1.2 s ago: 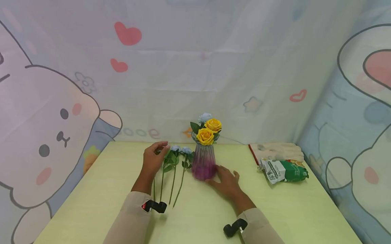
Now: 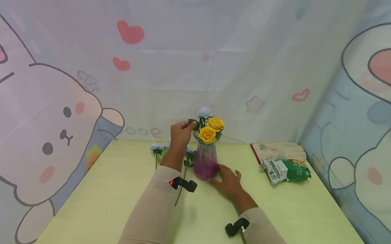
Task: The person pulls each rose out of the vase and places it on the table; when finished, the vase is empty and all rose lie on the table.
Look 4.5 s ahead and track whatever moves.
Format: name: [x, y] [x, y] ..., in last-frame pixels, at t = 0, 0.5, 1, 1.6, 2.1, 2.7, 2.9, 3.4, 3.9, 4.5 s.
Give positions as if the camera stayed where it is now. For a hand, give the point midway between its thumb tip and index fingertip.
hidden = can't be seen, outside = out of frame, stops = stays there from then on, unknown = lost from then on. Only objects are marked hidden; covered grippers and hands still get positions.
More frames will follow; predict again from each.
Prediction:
light blue rose: [205, 113] [190, 108] [185, 102] [178, 100] [173, 99] [172, 102] [173, 103] [172, 103] [168, 105] [161, 102]
left hand: [193, 123] [184, 121] [180, 115] [184, 122] [179, 126] [184, 127] [185, 127] [184, 127] [184, 124] [183, 122]

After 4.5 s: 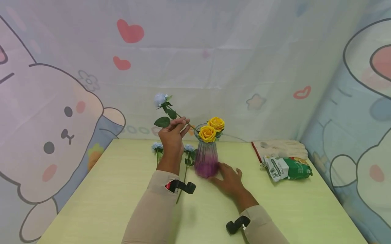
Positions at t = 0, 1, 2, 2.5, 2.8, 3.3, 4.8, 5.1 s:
light blue rose: [161, 101] [165, 98] [138, 115] [129, 126] [123, 127] [134, 127] [146, 142] [147, 143]
left hand: [183, 121] [189, 121] [171, 122] [159, 127] [153, 132] [153, 141] [141, 159] [147, 162]

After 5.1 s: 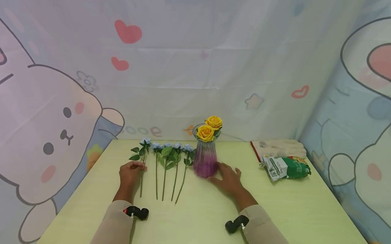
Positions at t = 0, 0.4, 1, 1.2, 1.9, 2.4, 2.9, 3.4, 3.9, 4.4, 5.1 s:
yellow rose: [205, 134] [205, 134] [205, 134] [205, 134] [205, 134] [205, 134] [205, 134] [201, 128] [182, 119] [174, 117] [172, 112]
left hand: [146, 162] [148, 162] [147, 161] [146, 158] [170, 147] [191, 141] [202, 136] [200, 132] [189, 124] [187, 128] [188, 127]

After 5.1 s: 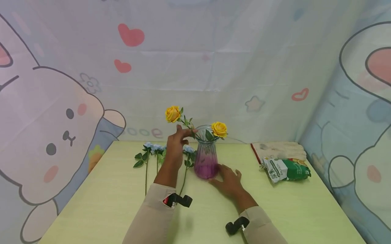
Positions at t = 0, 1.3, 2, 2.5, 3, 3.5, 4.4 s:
yellow rose: [173, 114] [136, 123] [128, 134] [150, 124] [140, 136] [139, 140] [138, 147]
left hand: [189, 129] [174, 127] [159, 134] [163, 146] [146, 157] [142, 162] [143, 164]

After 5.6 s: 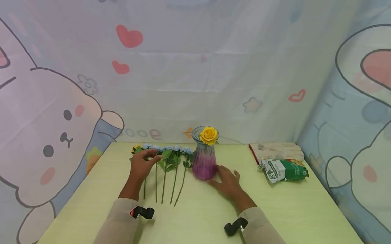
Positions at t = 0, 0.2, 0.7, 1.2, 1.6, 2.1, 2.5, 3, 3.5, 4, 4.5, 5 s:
yellow rose: [208, 136] [208, 136] [208, 136] [208, 136] [207, 134] [185, 122] [177, 121] [175, 119] [164, 115] [153, 122] [145, 125] [135, 138]
left hand: [161, 151] [173, 149] [193, 143] [206, 140] [203, 138] [190, 126] [184, 121] [190, 131] [192, 132] [188, 131] [182, 130] [172, 134]

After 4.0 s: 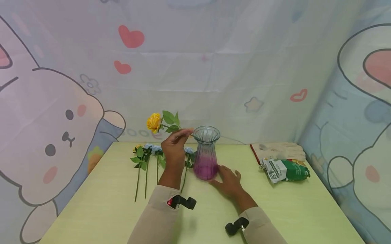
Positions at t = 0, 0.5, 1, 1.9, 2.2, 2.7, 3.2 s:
yellow rose: [154, 122] [147, 125] [136, 138] [137, 128] [146, 129] [135, 136] [128, 143]
left hand: [189, 131] [184, 130] [173, 134] [163, 142] [160, 150] [141, 158] [132, 162]

